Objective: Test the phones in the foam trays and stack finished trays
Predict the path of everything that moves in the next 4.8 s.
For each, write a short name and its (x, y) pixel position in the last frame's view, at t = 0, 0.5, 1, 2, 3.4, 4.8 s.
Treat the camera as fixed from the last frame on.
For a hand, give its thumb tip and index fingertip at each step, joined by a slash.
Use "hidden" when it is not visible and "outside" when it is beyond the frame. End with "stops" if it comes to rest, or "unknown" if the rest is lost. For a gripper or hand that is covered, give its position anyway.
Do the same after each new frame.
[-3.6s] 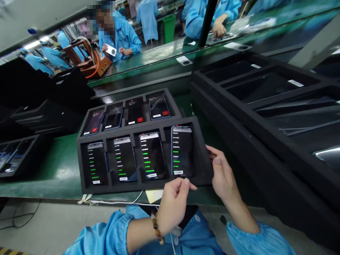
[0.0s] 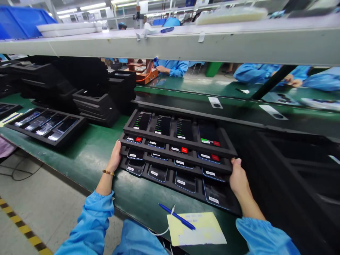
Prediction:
black foam phone tray: (173, 164) (169, 160) (169, 160) (170, 159) (167, 159) (174, 163)
left hand: (119, 140)/(125, 137) (133, 156)/(124, 137) (133, 154)/(124, 139) (133, 148)/(122, 139) (127, 129)/(120, 124) (128, 142)/(127, 137)
right hand: (236, 156)/(221, 158) (217, 170)/(220, 158) (208, 175)/(216, 161) (212, 166)/(220, 160) (216, 158)/(222, 157) (233, 163)/(229, 164)

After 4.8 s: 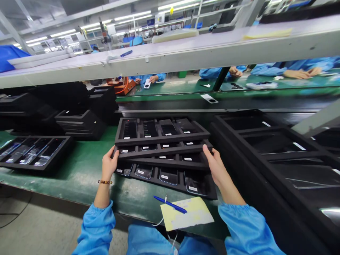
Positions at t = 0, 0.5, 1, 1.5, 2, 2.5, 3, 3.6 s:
black foam phone tray: (161, 130) (163, 134) (161, 136) (160, 144) stops
black foam phone tray: (160, 149) (160, 155) (159, 156) (160, 164) stops
black foam phone tray: (161, 159) (161, 165) (159, 165) (160, 169) stops
left hand: (117, 151)/(116, 146) (112, 149)/(112, 145) (111, 136)/(114, 135) (99, 149)/(111, 148) (119, 173)/(110, 159) (121, 170)/(110, 158) (123, 166)/(110, 157) (144, 177)/(133, 173)
right hand: (203, 146)/(203, 148) (203, 159)/(210, 166) (215, 155)/(211, 151) (219, 169)/(213, 162) (197, 195)/(211, 180) (188, 187)/(209, 178) (168, 189)/(187, 196) (173, 181)/(188, 192)

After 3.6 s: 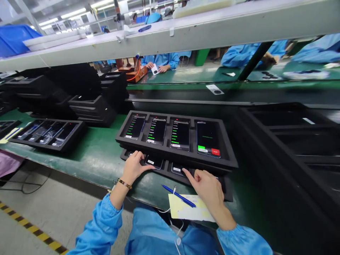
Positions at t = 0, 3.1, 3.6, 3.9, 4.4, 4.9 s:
black foam phone tray: (171, 135) (178, 125) stops
black foam phone tray: (170, 155) (178, 139) stops
black foam phone tray: (169, 159) (177, 144) (178, 147) stops
black foam phone tray: (169, 169) (178, 149) (178, 153) stops
black foam phone tray: (47, 133) (47, 133) (45, 135) (53, 139) (108, 170) (116, 167)
smartphone with white label: hidden hidden (67, 135) (73, 140) (133, 176) (144, 173)
smartphone with white label: hidden hidden (52, 135) (58, 140) (112, 171) (122, 168)
smartphone with white label: hidden hidden (40, 133) (44, 139) (95, 164) (106, 163)
left hand: (154, 165)/(143, 160) (134, 135)/(133, 135) (73, 146)/(64, 146) (78, 155)/(70, 157) (141, 198)/(140, 202) (172, 199)/(167, 199)

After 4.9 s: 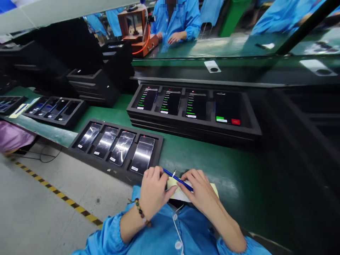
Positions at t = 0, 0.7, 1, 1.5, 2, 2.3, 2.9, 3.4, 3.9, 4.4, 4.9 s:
blue pen: (178, 180) (198, 162) (207, 169) stops
yellow paper sheet: (192, 191) (192, 193) (188, 197) stops
bunch of white charging cables: hidden hidden (128, 177) (118, 183) (129, 169) (125, 179) (125, 190) (101, 209) (117, 195) (123, 192) (121, 198)
left hand: (171, 182)/(165, 182) (139, 191)/(134, 194) (134, 171)/(133, 177) (117, 182)/(118, 186) (131, 166)/(130, 165) (121, 181)/(122, 187) (117, 209)/(120, 211) (89, 234)/(93, 226) (106, 218)/(107, 220) (115, 214)/(115, 217) (118, 207)/(120, 214)
right hand: (180, 182)/(181, 183) (193, 180)/(200, 174) (155, 198)/(152, 198) (143, 204)/(142, 204) (146, 205)/(145, 205) (140, 204)/(137, 204) (130, 229)/(129, 226) (129, 240)/(128, 236) (140, 238)/(141, 229) (133, 208)/(139, 189) (118, 217)/(117, 214)

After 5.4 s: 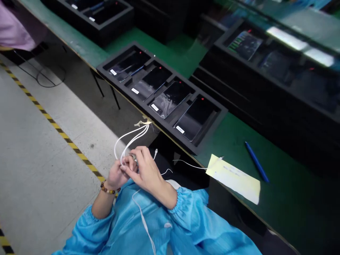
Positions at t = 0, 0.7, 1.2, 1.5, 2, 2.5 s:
bunch of white charging cables: (126, 145) (142, 155) (150, 116) (144, 110) (155, 88) (166, 121)
smartphone with white label: (194, 118) (194, 118) (195, 116) (189, 122) (189, 130) (194, 125)
left hand: (127, 151)/(133, 163) (151, 158)/(146, 147) (157, 114)/(156, 121) (157, 95)/(148, 96) (165, 71)/(152, 86) (179, 110)/(166, 120)
right hand: (122, 169)/(125, 157) (146, 168)/(153, 169) (197, 128)/(190, 127) (177, 121)/(180, 119) (175, 123)/(183, 126) (185, 110)/(189, 121)

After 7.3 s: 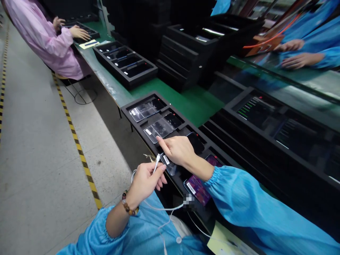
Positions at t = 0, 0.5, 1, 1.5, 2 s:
bunch of white charging cables: (146, 191) (137, 179) (136, 178) (137, 177) (140, 176)
smartphone with white label: (163, 126) (162, 129) (162, 133) (159, 137) (157, 135)
left hand: (170, 163)/(165, 181) (140, 150)/(145, 155) (144, 142)/(146, 143) (148, 139)/(150, 144) (149, 141)/(149, 144)
right hand: (157, 137)/(167, 153) (158, 134)/(162, 140) (146, 118)/(158, 129) (141, 121)/(152, 132) (140, 121)/(148, 130)

